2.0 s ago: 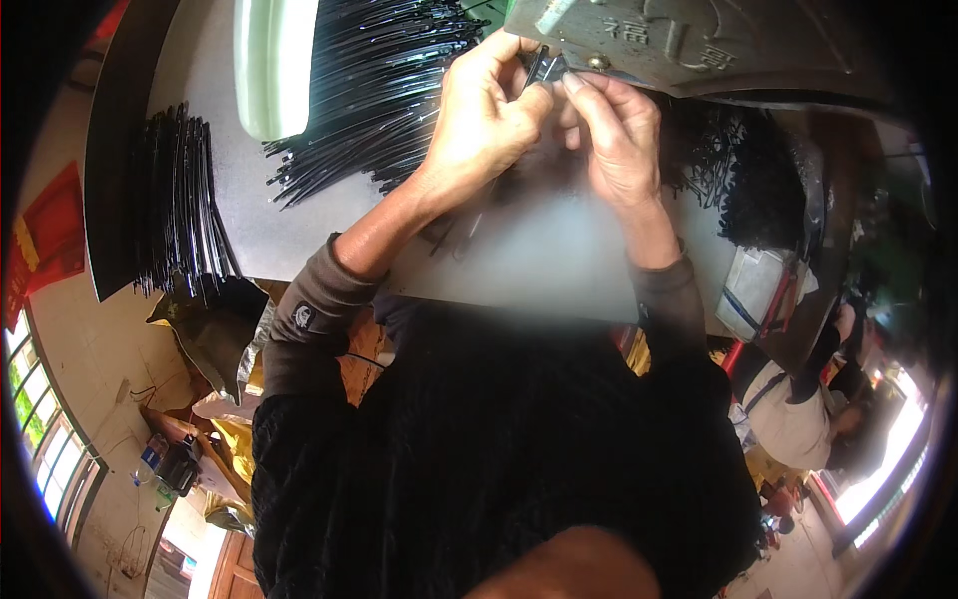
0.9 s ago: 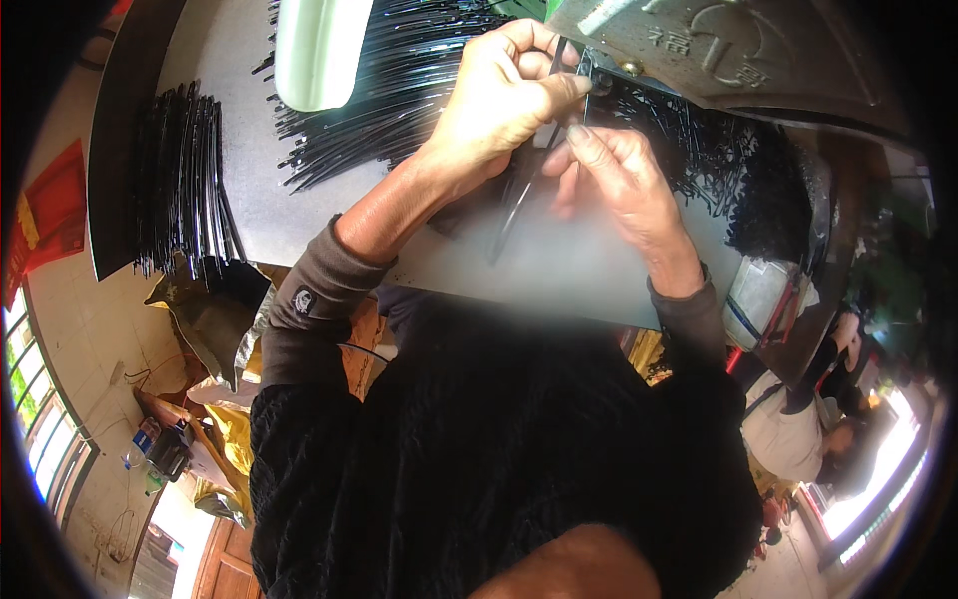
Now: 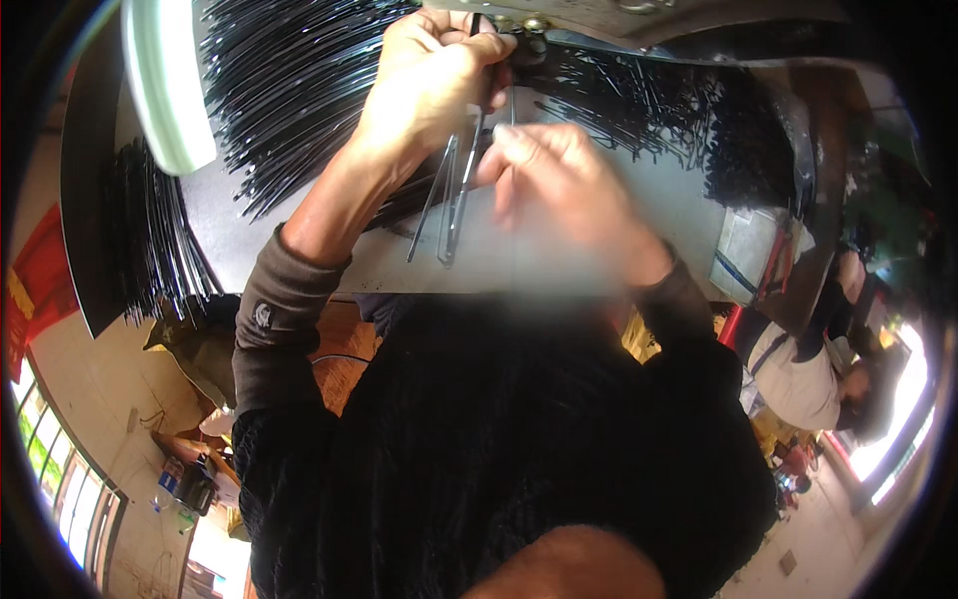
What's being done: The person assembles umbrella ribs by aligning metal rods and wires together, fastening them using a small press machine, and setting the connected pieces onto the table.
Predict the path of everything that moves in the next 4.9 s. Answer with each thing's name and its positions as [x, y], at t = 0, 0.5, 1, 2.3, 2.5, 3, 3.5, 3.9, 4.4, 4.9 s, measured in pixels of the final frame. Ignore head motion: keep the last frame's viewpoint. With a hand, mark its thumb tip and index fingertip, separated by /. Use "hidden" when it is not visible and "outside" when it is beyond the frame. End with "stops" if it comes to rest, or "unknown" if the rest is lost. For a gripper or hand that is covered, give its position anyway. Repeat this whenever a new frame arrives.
black folding umbrella rib: [464, 150] [214, 184] [192, 180] stops
long thin black wire: [513, 150] [230, 209] hidden hidden hidden hidden hidden hidden hidden hidden
short black metal rod: hidden [434, 198] [460, 176] [470, 257] [467, 219] [459, 107] [478, 83] stops
short hooked wire: hidden hidden hidden hidden hidden [552, 132] [530, 92] [529, 90] stops
left hand: [517, 39]/[509, 67] [222, 106]/[194, 82] [444, 183]/[457, 163] [466, 245]/[474, 226] [469, 267]/[475, 251] [469, 106]/[469, 95] [498, 72]/[499, 68] [525, 89]/[522, 76] [454, 103]/[475, 73] [447, 112]/[470, 69]
right hand: [498, 132]/[486, 182] [585, 119]/[591, 99] [590, 128]/[591, 116] [583, 174]/[594, 165] [549, 161]/[555, 149] [556, 138]/[553, 129] [527, 99]/[525, 82] [515, 156]/[499, 160] [528, 109]/[518, 97] [526, 98]/[516, 87]

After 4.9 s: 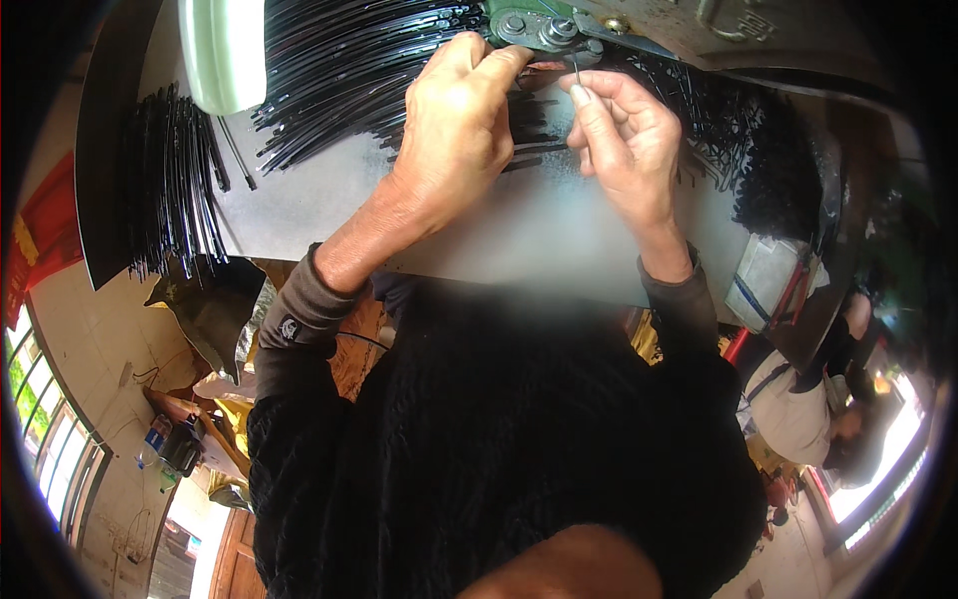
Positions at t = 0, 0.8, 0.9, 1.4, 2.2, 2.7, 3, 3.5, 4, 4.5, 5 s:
short black metal rod: [527, 69] [544, 44] [554, 40] [517, 123] [612, 134] [586, 99] [588, 99] [591, 94] [591, 88] [591, 83] [550, 106]
short hooked wire: [578, 81] [579, 47] [583, 49] [582, 76] [581, 116] [567, 78] [569, 76] [567, 73] [570, 66] [574, 59] [568, 67]
black folding umbrella rib: hidden hidden hidden [400, 16] [473, 75] [478, 75] [480, 76] [480, 77] [478, 71] [482, 81] [460, 108]
left hand: [491, 99]/[521, 59] [495, 65]/[532, 20] [513, 73]/[541, 26] [412, 37]/[409, 3] [483, 51]/[523, 36] [508, 60]/[525, 36] [516, 68]/[530, 44] [514, 68]/[532, 43] [510, 60]/[536, 28] [500, 66]/[539, 18] [457, 97]/[469, 125]
right hand: [573, 96]/[564, 83] [581, 60]/[564, 58] [587, 58]/[566, 59] [516, 139]/[500, 130] [577, 141]/[582, 143] [557, 97]/[556, 106] [559, 92]/[557, 101] [559, 89]/[555, 96] unknown

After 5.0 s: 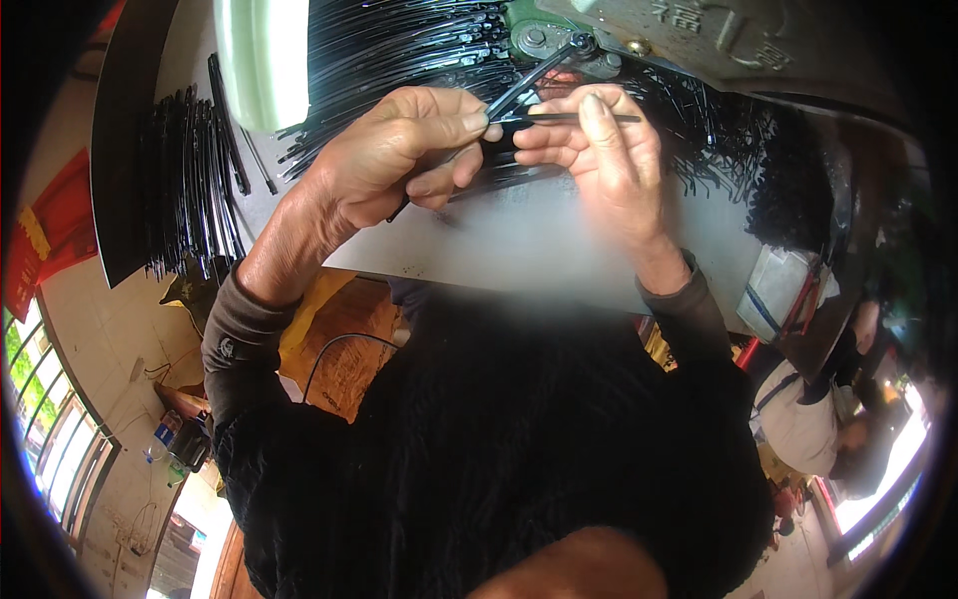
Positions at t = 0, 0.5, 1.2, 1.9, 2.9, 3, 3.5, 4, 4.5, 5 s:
short black metal rod: [569, 118] [529, 93] [524, 34] hidden hidden hidden [552, 68] [548, 66] [558, 53] [557, 48]
black folding umbrella rib: [482, 120] [453, 114] [499, 32] [527, 21] [567, 160] [557, 168] [531, 147] [524, 163] [526, 156] [520, 151]
long thin black wire: hidden hidden hidden hidden hidden [670, 188] [645, 158] [618, 129] [628, 166] [622, 160]
left hand: [479, 109]/[490, 136] [447, 112]/[446, 138] [496, 18]/[520, 24] [508, 14]/[530, 27] [556, 99]/[562, 99] [561, 95]/[562, 97] [573, 87]/[572, 90] [570, 83]/[574, 54] [575, 69]/[574, 43] [581, 65]/[574, 36]
right hand: [599, 97]/[567, 90] [570, 66]/[525, 58] [678, 67]/[641, 46] [678, 74]/[644, 62] [615, 124]/[598, 101] [608, 114]/[597, 95] [589, 108]/[589, 100] [596, 77]/[589, 74] [610, 63]/[594, 59] [607, 58]/[590, 53]

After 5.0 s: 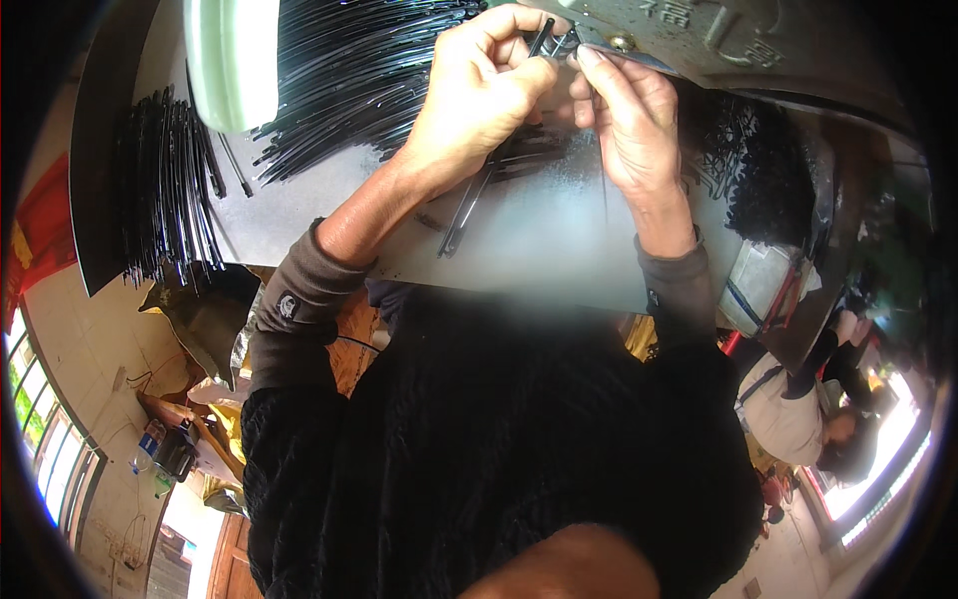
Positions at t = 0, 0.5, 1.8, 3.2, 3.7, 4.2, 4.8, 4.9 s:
black folding umbrella rib: [498, 150] [517, 142] [544, 139] [211, 140] stops
long thin black wire: [602, 157] [557, 125] [569, 111] hidden hidden hidden hidden hidden
short black metal rod: hidden hidden hidden [472, 183] [484, 204] [510, 217] [513, 231] [514, 236]
short hooked wire: hidden hidden hidden hidden [651, 180] [638, 157] [649, 155] [646, 150]
left hand: [561, 63]/[555, 34] [560, 63]/[560, 38] [582, 48]/[565, 43] [319, 134]/[310, 105] [482, 207]/[489, 194] [496, 227]/[511, 200] [504, 245]/[523, 227] [508, 252]/[519, 232]
right hand: [588, 55]/[571, 50] [554, 122]/[537, 161] [565, 110]/[558, 148] [652, 165]/[652, 156] [658, 172]/[665, 158] [621, 164]/[615, 149] [637, 162]/[628, 143] [637, 159]/[632, 140]

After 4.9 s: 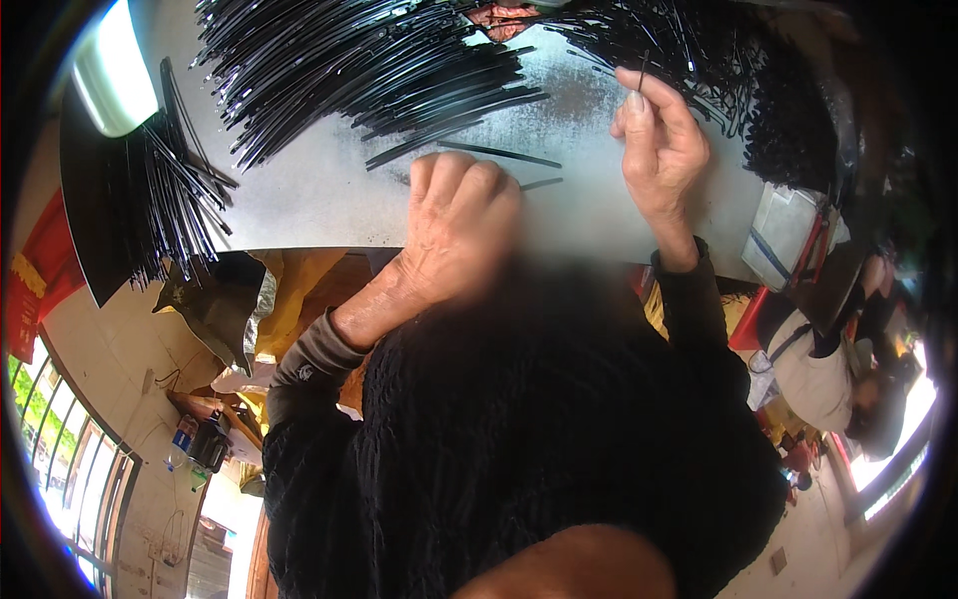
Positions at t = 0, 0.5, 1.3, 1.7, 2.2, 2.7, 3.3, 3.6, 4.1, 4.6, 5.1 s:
short black metal rod: [506, 190] [486, 36] [503, 3] outside outside [577, 86] [577, 52] [565, 38] [570, 29] [567, 29] [520, 52]
short hooked wire: [641, 84] [537, 59] [544, 9] outside outside [581, 56] [548, 35] [535, 21] [545, 9] [542, 7] [531, 6]
black folding umbrella rib: hidden hidden hidden hidden hidden outside [436, 31] [437, 30] [440, 28] [440, 29] [424, 65]
left hand: [502, 208]/[510, 185] [485, 33]/[483, 31] [505, 5]/[492, 6] outside [489, 18]/outside outside [479, 14]/outside [480, 12]/outside [487, 10]/outside [477, 22]/outside [420, 65]/[433, 93]
right hand: [632, 95]/[622, 75] [541, 88]/[536, 67] [542, 27]/[524, 21] [540, 9]/[521, 6] outside/[524, 11] [592, 91]/[595, 80] [543, 62]/[542, 55] [526, 46]/[522, 37] [536, 30]/[528, 20] [534, 31]/[524, 24] [556, 21]/[521, 34]

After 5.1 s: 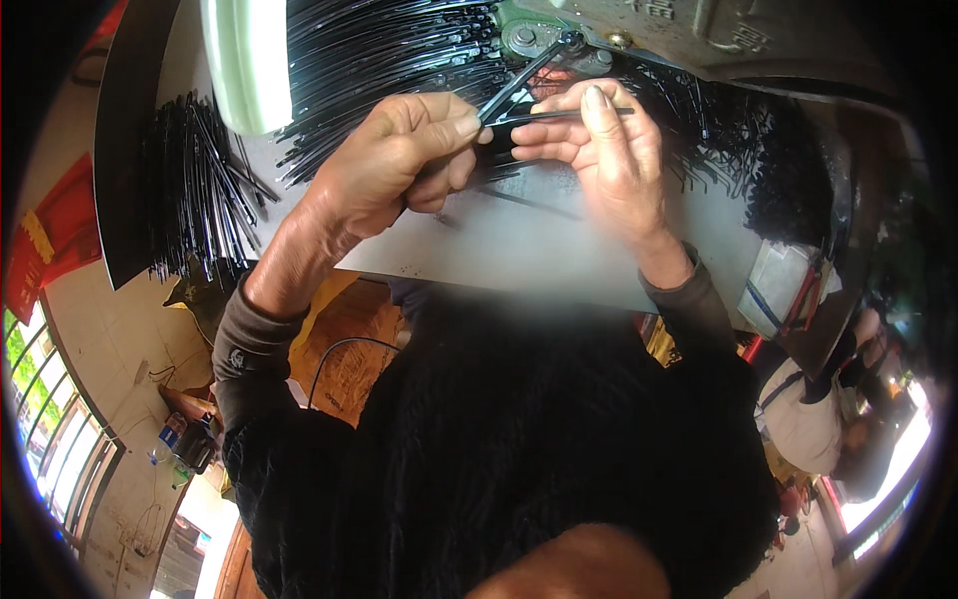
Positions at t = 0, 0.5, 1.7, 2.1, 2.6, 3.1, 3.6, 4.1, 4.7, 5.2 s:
short black metal rod: [563, 115] [544, 103] [519, 32] [516, 33] hidden hidden hidden [545, 65] [543, 54] [540, 42]
black folding umbrella rib: [479, 117] [454, 121] [489, 31] [493, 33] [480, 22] [564, 169] [537, 176] [525, 151] [510, 156] [487, 152]
long thin black wire: hidden hidden hidden hidden hidden hidden [636, 173] [624, 133] [617, 167] [646, 191]
left hand: [476, 116]/[483, 143] [444, 114]/[466, 143] [477, 16]/[504, 24] [482, 16]/[508, 24] [461, 16]/[481, 26] [554, 118]/[557, 136] [530, 83]/[544, 100] [571, 90]/[568, 81] [569, 71]/[566, 43] [564, 65]/[564, 46]
right hand: [597, 91]/[565, 98] [573, 79]/[535, 79] [680, 59]/[640, 41] [680, 61]/[640, 43] [664, 107]/[632, 108] [792, 208]/[796, 200] [591, 112]/[588, 97] [597, 84]/[592, 84] [587, 65]/[574, 65] [592, 60]/[576, 97]

